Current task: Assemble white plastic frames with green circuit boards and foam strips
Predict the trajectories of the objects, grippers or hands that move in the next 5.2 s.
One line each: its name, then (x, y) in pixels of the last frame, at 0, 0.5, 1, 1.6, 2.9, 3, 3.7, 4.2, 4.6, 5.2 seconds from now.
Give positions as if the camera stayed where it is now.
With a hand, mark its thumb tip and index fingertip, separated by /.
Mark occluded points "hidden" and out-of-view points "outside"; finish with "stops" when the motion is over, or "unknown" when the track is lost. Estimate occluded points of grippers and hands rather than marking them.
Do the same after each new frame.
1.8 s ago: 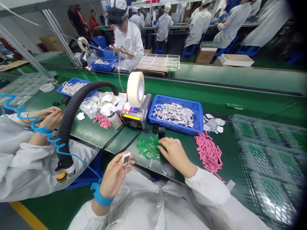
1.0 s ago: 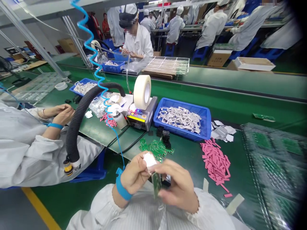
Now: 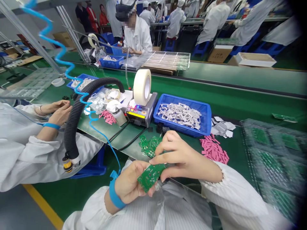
green circuit board: (151, 176) (161, 171) (171, 129) (213, 97) (229, 109) stops
white plastic frame: hidden hidden hidden hidden (129, 158) (123, 164) (83, 163) (78, 167) (112, 175) (146, 181)
dark glass screen: hidden hidden hidden hidden hidden hidden hidden (79, 169) (120, 164) (153, 160)
left hand: (140, 160)/(158, 182) (153, 164)/(163, 169) (168, 142)/(168, 135) (135, 147)/(134, 145) (131, 153)/(131, 154) (125, 158)/(124, 158) (81, 166)/(80, 158) (76, 168)/(74, 162) (107, 179)/(119, 166) (142, 188)/(153, 175)
right hand: (160, 183)/(150, 165) (160, 169)/(154, 158) (175, 140)/(174, 137) (209, 90)/(209, 90) (149, 140)/(148, 136) (150, 133)/(151, 129) (111, 159)/(113, 156) (76, 166)/(78, 166) (118, 162)/(128, 162) (157, 161)/(159, 160)

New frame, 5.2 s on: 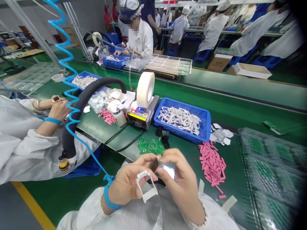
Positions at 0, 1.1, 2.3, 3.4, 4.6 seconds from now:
white plastic frame: (147, 186) (156, 191) (141, 178) (148, 179) (146, 174)
dark glass screen: (153, 165) (161, 171) (156, 169) (154, 164) (169, 159)
left hand: (143, 194)/(154, 181) (153, 199)/(166, 185) (137, 178)/(152, 176) (144, 185)/(155, 175) (144, 173)/(156, 172)
right hand: (158, 166)/(160, 165) (165, 163)/(164, 169) (158, 183)/(157, 161) (164, 164)/(164, 173) (174, 164)/(169, 155)

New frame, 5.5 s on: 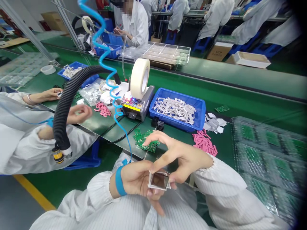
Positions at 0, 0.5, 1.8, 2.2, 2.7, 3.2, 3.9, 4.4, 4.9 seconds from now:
white plastic frame: (159, 181) (151, 174) (148, 169) (148, 161) (150, 162) (139, 148) (145, 158) (149, 163) (146, 149)
dark glass screen: (159, 180) (151, 174) (148, 169) (148, 161) (150, 162) (139, 148) (145, 158) (148, 163) hidden
white square backing sheet: hidden hidden (160, 166) (158, 160) (157, 154) (147, 144) (163, 147) (155, 160) (147, 149)
left hand: (160, 169)/(173, 189) (149, 162)/(160, 167) (142, 168)/(156, 167) (145, 161)/(155, 157) (144, 161)/(156, 160) (136, 148)/(146, 145) (140, 157)/(154, 154) (145, 156)/(159, 157) (147, 153)/(149, 141)
right hand: (164, 183)/(152, 174) (158, 212)/(139, 168) (153, 153)/(150, 155) (155, 149)/(149, 147) (162, 152)/(158, 143) (161, 151)/(161, 156) (166, 148)/(155, 144) (160, 167)/(147, 153) (149, 152)/(144, 148)

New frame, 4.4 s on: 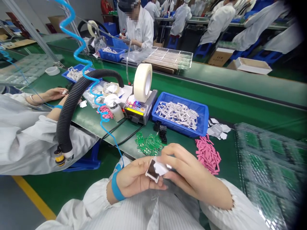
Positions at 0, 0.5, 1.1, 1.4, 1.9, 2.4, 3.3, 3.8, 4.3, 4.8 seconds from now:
white plastic frame: (153, 171) (150, 155) (159, 162) (155, 161) (149, 160) (147, 158) (140, 152) (92, 156) (70, 162) (128, 145)
dark glass screen: (152, 170) hidden hidden hidden hidden hidden hidden (92, 156) (107, 152) (128, 145)
white square backing sheet: (161, 168) (151, 155) (159, 162) (154, 161) (149, 159) (147, 157) hidden hidden hidden hidden
pink foam strip: hidden hidden hidden (199, 141) (158, 163) (150, 165) hidden hidden hidden hidden
small piece of tape: hidden hidden hidden hidden hidden hidden hidden hidden (136, 119) (126, 157)
left hand: (149, 163)/(164, 164) (152, 159)/(152, 147) (156, 162)/(161, 154) (151, 161)/(157, 153) (145, 159)/(153, 151) (145, 158)/(151, 151) (135, 162)/(144, 155) (93, 158)/(94, 149) (65, 164)/(66, 154) (126, 146)/(128, 142)
right hand: (165, 175)/(152, 160) (154, 159)/(148, 154) (198, 144)/(202, 146) (198, 142)/(199, 144) (166, 165)/(157, 164) (155, 167)/(155, 172) (143, 157)/(141, 152) (138, 122)/(138, 125) (139, 117)/(137, 119) (126, 160)/(127, 165)

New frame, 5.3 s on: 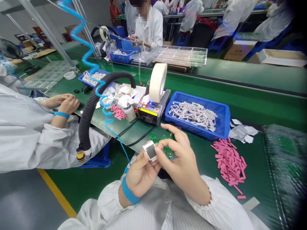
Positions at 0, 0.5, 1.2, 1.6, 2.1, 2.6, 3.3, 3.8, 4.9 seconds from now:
white plastic frame: (151, 151) (140, 144) (152, 156) (168, 161) hidden hidden hidden hidden hidden
white square backing sheet: hidden hidden (152, 155) (168, 161) hidden hidden hidden hidden hidden
pink foam strip: hidden hidden (157, 158) (172, 168) hidden hidden hidden hidden hidden
green circuit board: hidden hidden (187, 149) (215, 154) (199, 177) (184, 172) (185, 144) (233, 90) (269, 114)
left hand: (149, 151)/(151, 143) (142, 150)/(146, 144) (154, 159)/(154, 145) (167, 160)/(174, 148) (169, 164)/(181, 165) (165, 165)/(176, 168) (170, 150)/(173, 145) (158, 140)/(159, 135) (175, 144)/(181, 144)
right hand: (159, 147)/(158, 152) (139, 176)/(137, 151) (182, 150)/(184, 147) (213, 164)/(207, 155) (192, 169)/(179, 165) (184, 164)/(172, 163) (170, 160)/(177, 155) (232, 100)/(234, 99) (195, 140)/(197, 143)

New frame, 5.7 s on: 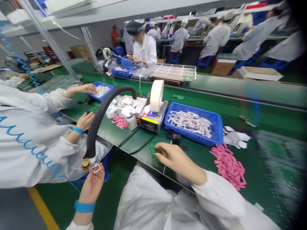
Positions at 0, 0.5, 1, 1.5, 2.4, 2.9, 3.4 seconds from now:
white plastic frame: (96, 169) (89, 172) (111, 175) (167, 184) (180, 192) (170, 164) (173, 184)
dark glass screen: (158, 151) (141, 160) (114, 175) (171, 170) (184, 174) (174, 155) (183, 174)
left hand: (97, 168)/(100, 160) (87, 170)/(89, 165) unknown
right hand: (156, 156)/(153, 153) (86, 174)/(88, 173) (112, 179)/(104, 178) (168, 175)/(163, 164) (187, 166)/(186, 174) (191, 173)/(190, 177) (180, 177)/(177, 168)

